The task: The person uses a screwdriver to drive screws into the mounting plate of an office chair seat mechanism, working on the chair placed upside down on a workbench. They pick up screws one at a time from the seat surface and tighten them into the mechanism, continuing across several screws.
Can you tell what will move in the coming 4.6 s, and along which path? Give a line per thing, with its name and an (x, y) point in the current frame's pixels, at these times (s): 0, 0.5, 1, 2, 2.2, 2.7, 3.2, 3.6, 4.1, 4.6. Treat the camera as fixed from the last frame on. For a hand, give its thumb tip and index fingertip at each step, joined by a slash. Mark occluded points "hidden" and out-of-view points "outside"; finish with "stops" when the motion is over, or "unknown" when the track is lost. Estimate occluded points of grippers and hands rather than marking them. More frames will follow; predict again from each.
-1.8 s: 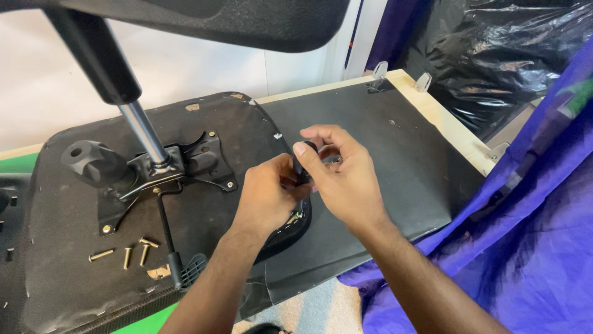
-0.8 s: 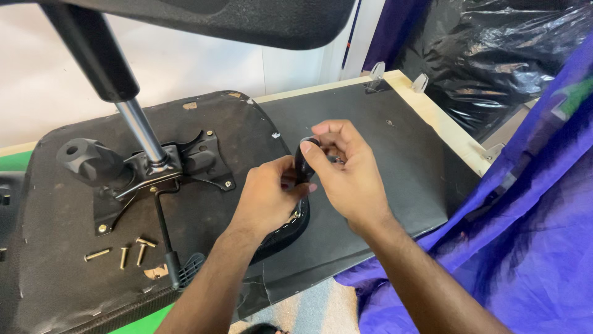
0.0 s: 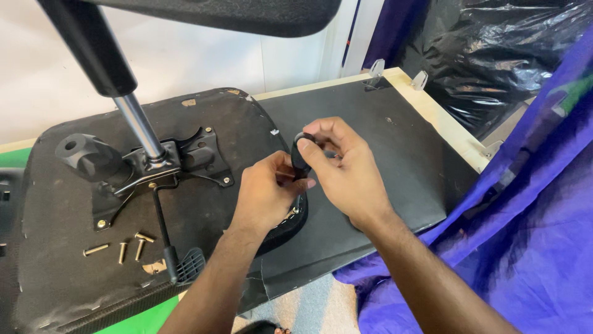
left hand: (312, 183)/(298, 174) (312, 182)/(300, 170) (317, 183)/(298, 155) (313, 181)/(304, 170) (316, 185)/(300, 176) (311, 184)/(296, 177) (314, 182)/(307, 170) (318, 184)/(297, 169) (315, 184)/(296, 175) (312, 185)/(291, 177)

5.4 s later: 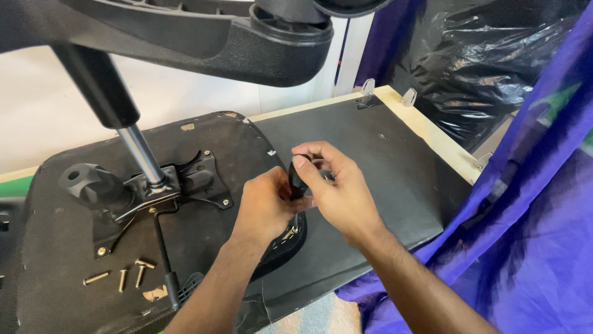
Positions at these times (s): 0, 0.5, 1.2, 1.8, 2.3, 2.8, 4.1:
left hand: (315, 203)/(286, 197) (306, 204)/(296, 196) (301, 202)/(297, 190) (301, 205)/(296, 190) (305, 203)/(297, 186) (311, 204)/(291, 194) (305, 206)/(289, 195)

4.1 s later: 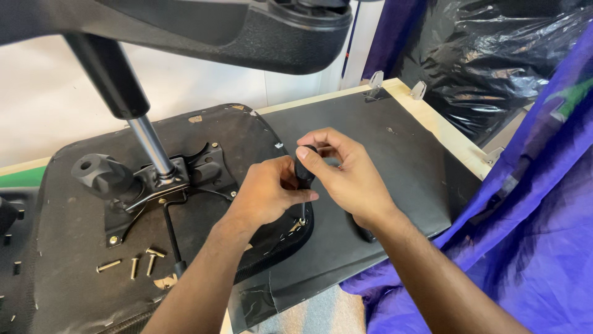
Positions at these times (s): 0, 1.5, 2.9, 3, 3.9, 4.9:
left hand: (315, 199)/(299, 187) (317, 199)/(305, 175) (318, 195)/(310, 181) (314, 197)/(302, 184) (316, 197)/(297, 183) (314, 198)/(296, 187)

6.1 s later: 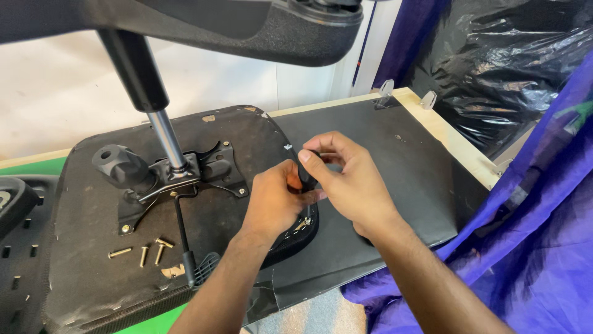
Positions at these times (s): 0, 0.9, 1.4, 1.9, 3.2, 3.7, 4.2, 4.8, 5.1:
left hand: (323, 196)/(300, 187) (322, 196)/(309, 178) (324, 195)/(306, 183) (324, 197)/(317, 183) (322, 191)/(320, 177) (324, 196)/(320, 176) (327, 196)/(310, 180) (327, 197)/(306, 184) (323, 195)/(318, 178)
right hand: (303, 156)/(303, 151) (309, 155)/(303, 150) (313, 152)/(321, 151) (320, 151)/(312, 147) (319, 148)/(317, 147) (316, 151)/(314, 137) (318, 145)/(312, 146) (314, 153)/(313, 149) (321, 151)/(310, 141)

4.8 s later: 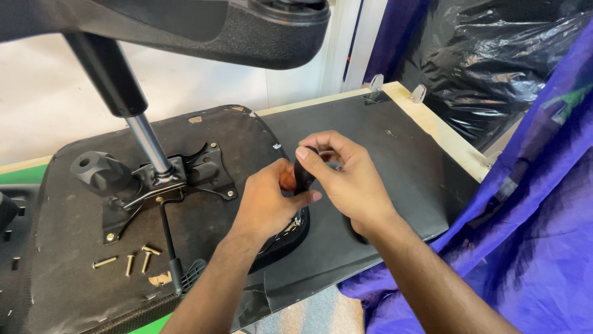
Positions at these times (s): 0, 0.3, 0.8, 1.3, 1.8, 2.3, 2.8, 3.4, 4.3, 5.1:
left hand: (316, 198)/(295, 186) (312, 196)/(307, 179) (312, 198)/(306, 180) (318, 201)/(299, 187) (315, 198)/(295, 195) (313, 199)/(291, 196) (310, 197)/(301, 186) (312, 197)/(301, 187) (318, 199)/(295, 191) (314, 197)/(308, 178)

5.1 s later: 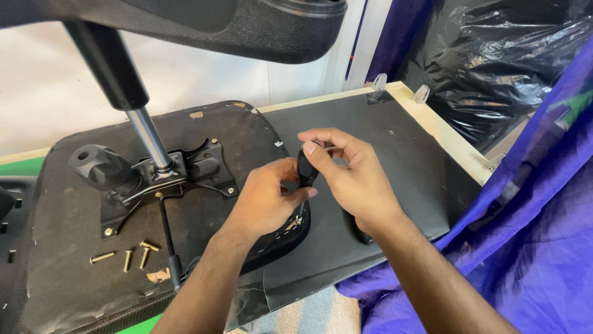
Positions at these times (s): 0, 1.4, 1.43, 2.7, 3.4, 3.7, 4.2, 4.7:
left hand: (315, 193)/(309, 174) (314, 193)/(305, 178) (315, 193)/(304, 180) (311, 190)/(304, 176) (310, 192)/(298, 184) stops

